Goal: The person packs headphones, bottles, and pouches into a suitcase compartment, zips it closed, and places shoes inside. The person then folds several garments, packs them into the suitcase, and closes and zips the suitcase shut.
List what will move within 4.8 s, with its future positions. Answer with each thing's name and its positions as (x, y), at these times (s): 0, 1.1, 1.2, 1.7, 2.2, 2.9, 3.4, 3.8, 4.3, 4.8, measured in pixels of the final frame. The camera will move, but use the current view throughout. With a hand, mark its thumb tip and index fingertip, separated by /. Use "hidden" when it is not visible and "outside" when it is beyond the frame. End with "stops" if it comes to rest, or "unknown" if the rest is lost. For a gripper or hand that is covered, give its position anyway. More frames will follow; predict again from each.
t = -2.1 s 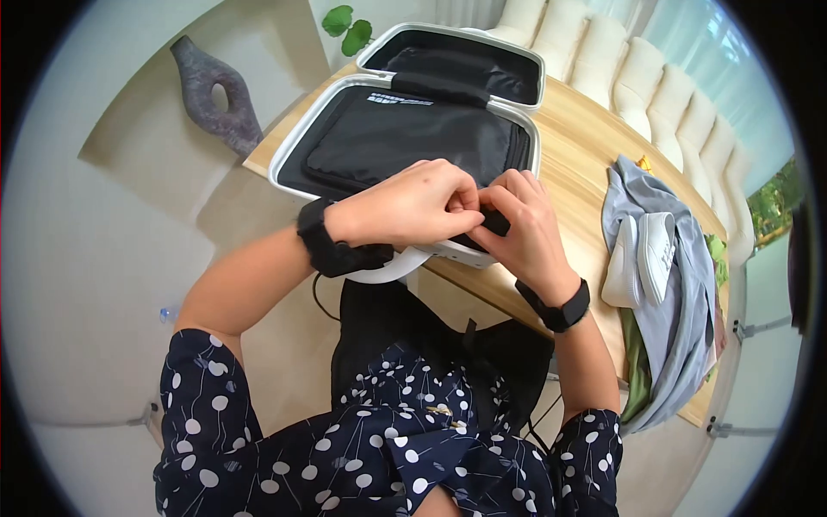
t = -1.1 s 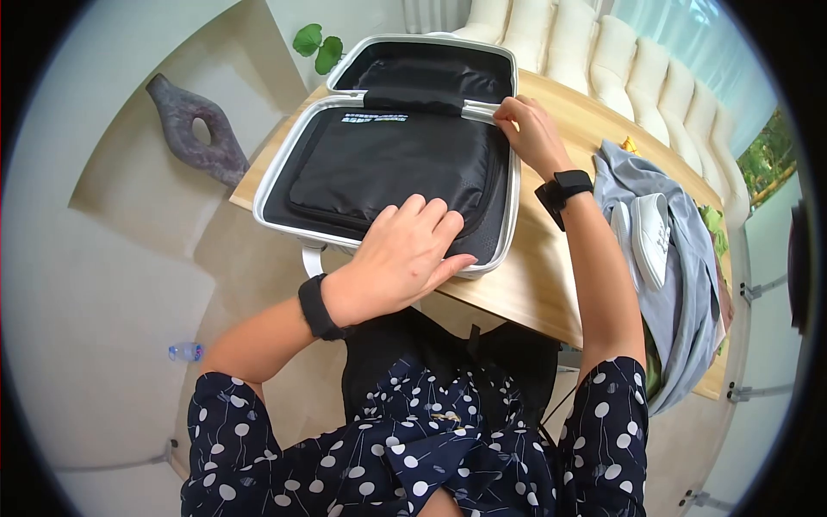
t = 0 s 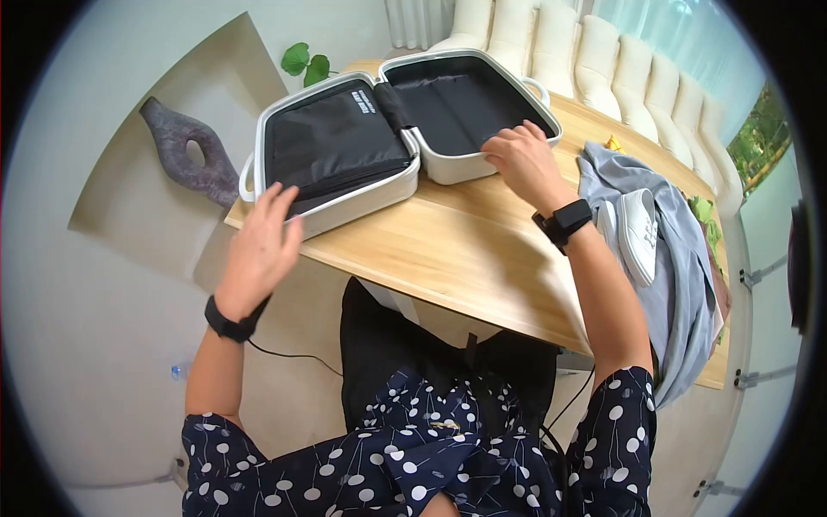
white hard-shell suitcase: (392, 129) (407, 159) (402, 154) (394, 145) (395, 148) (373, 149) stops
white sneaker: (609, 230) (609, 230) (609, 230) (609, 230) (609, 230) (608, 255) (381, 147) (321, 181) (301, 174) (307, 182)
white sneaker: (637, 235) (637, 235) (637, 235) (637, 235) (637, 235) (632, 222) (436, 127) (364, 169) (342, 172) (346, 171)
left hand: (289, 222)/(289, 187) (305, 156)/(295, 128) (297, 143)/(285, 118) (354, 247)/(336, 246) (314, 203)/(306, 214) (616, 248)/(614, 262) (386, 137)/(383, 126) (316, 182)/(316, 156) (320, 216)/(310, 168) (315, 171)/(302, 145)
right hand: (495, 154)/(492, 153) (396, 289)/(401, 282) (355, 268)/(346, 258) (447, 213)/(447, 197) (602, 246)/(628, 194) (626, 238)/(638, 191) (428, 101)/(434, 82) (353, 146)/(372, 131) (333, 188)/(375, 149) (334, 166)/(369, 163)

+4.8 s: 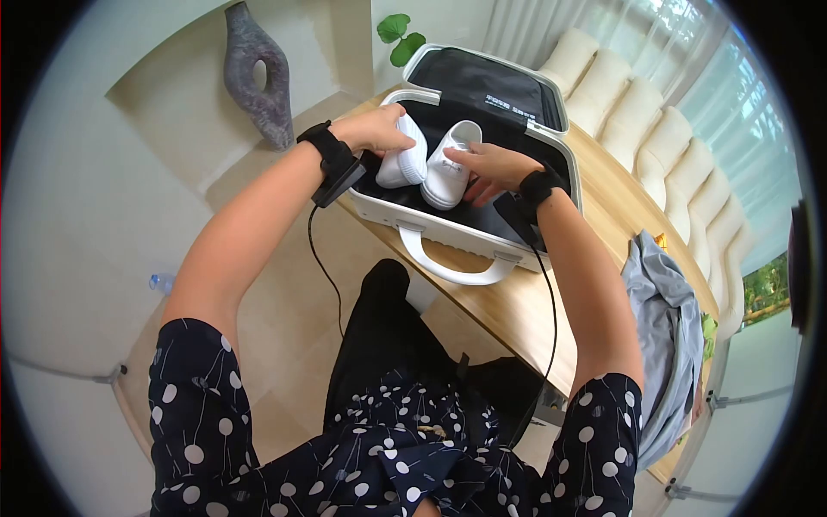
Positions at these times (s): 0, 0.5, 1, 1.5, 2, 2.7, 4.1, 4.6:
white sneaker: (404, 155) (405, 145) (406, 147) (398, 148) (403, 145) (397, 144) (407, 143) (402, 132)
white sneaker: (450, 164) (456, 164) (444, 158) (443, 154) (441, 155) (430, 140) stops
left hand: (414, 147)/(405, 115) (396, 127)/(411, 101) (402, 137)/(384, 132) (397, 146)/(394, 119) (394, 185)/(406, 118) (395, 185)/(406, 121) (400, 189)/(434, 124) (376, 181)/(422, 116)
right hand: (442, 154)/(462, 164) (453, 153)/(468, 162) (439, 150)/(459, 162) (422, 158)/(456, 168) (434, 153)/(453, 149) (444, 128)/(442, 140) (435, 156)/(432, 145) (606, 198)/(606, 182)

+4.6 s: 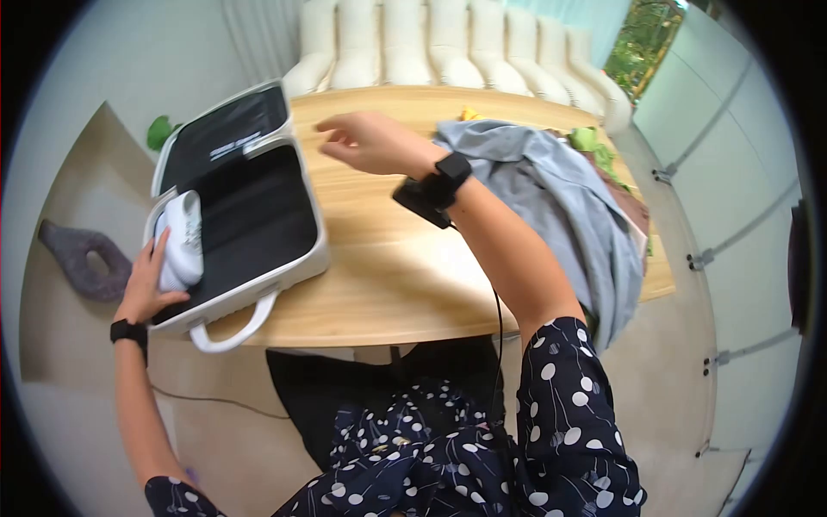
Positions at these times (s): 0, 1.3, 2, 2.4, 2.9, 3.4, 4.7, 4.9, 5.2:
grey-blue trousers: (569, 213) (564, 203) (560, 199) (565, 196) (562, 195) (558, 197) (586, 137) (518, 138) (527, 119)
left hand: (182, 302)/(165, 228) (472, 172)/(471, 182) (446, 166)/(458, 166) (461, 163)/(471, 166) (447, 160)/(460, 161) (448, 160)/(461, 159) unknown
right hand: (324, 148)/(323, 130) (519, 116)/(514, 118) (473, 133)/(477, 122) (471, 136)/(474, 127) (467, 143)/(468, 133) (462, 155)/(461, 146) unknown

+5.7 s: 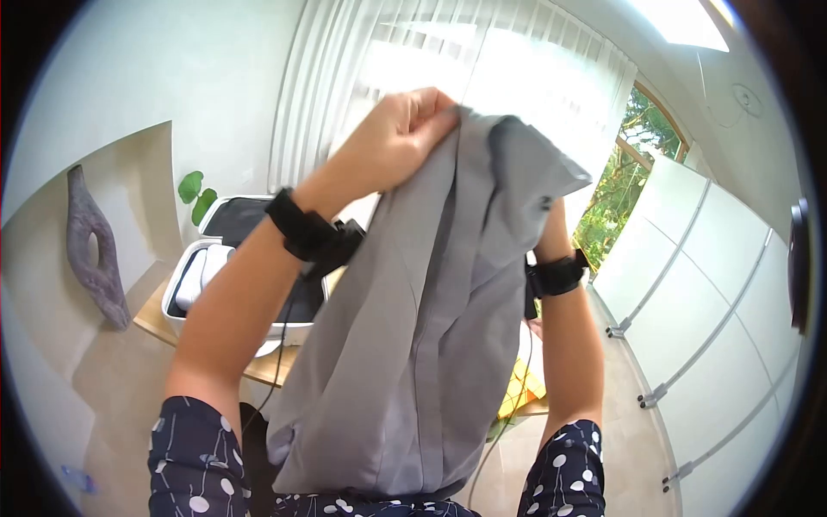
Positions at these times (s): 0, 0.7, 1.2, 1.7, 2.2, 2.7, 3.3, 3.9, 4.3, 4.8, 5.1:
grey-blue trousers: (426, 317) (404, 307) (409, 294) (389, 285) (391, 296) (471, 275) (538, 270) (542, 309) (485, 307) (484, 300) (491, 310)
left hand: (453, 118)/(462, 124) (418, 232)/(424, 228) (406, 236)/(402, 233) (396, 227)/(389, 225) (404, 226)/(396, 224) (457, 127)/(475, 139) (463, 211)/(474, 198) (457, 311)/(448, 272) (400, 364)/(410, 348) (359, 390)/(381, 382) (390, 393)/(393, 379)
right hand: (505, 174)/(504, 157) (422, 228)/(428, 210) (411, 239)/(413, 227) (459, 236)/(422, 244) (428, 233)/(430, 229) (563, 106)/(566, 92) (594, 83)/(599, 73) (625, 87)/(631, 82) (606, 128)/(613, 123) (583, 148)/(592, 143) (597, 161)/(607, 156)

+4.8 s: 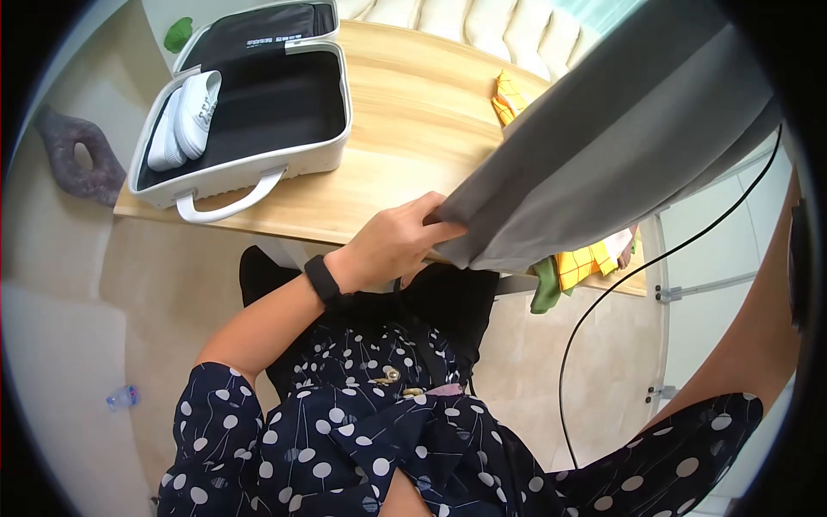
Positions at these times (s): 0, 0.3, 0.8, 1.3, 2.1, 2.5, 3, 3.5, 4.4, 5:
grey-blue trousers: (620, 149) (623, 163) (626, 184) (624, 154) (588, 76) (516, 124) (533, 139) (563, 142) stops
left hand: (429, 237)/(463, 229) (477, 250)/(484, 229) (483, 238)/(483, 239) (417, 155)/(421, 162) unknown

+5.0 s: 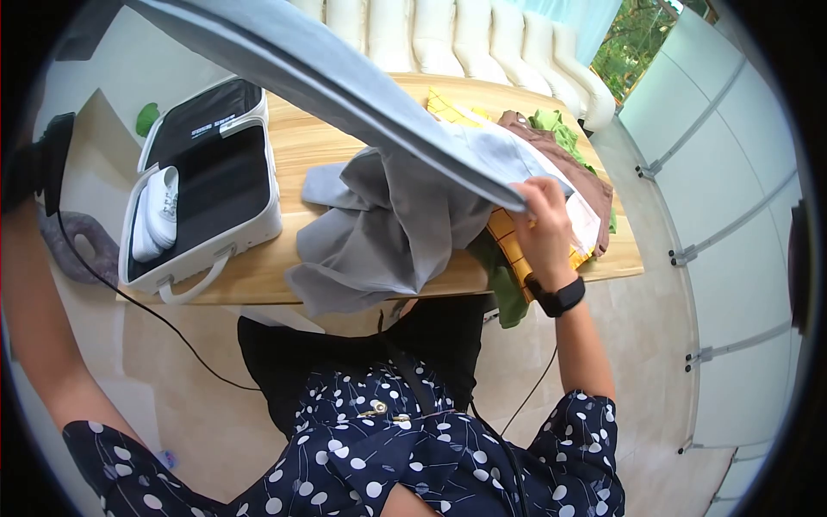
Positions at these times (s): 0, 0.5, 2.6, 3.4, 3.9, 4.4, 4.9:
grey-blue trousers: (401, 162) (543, 56) (388, 49) (338, 221) (356, 219) (392, 217) (414, 221)

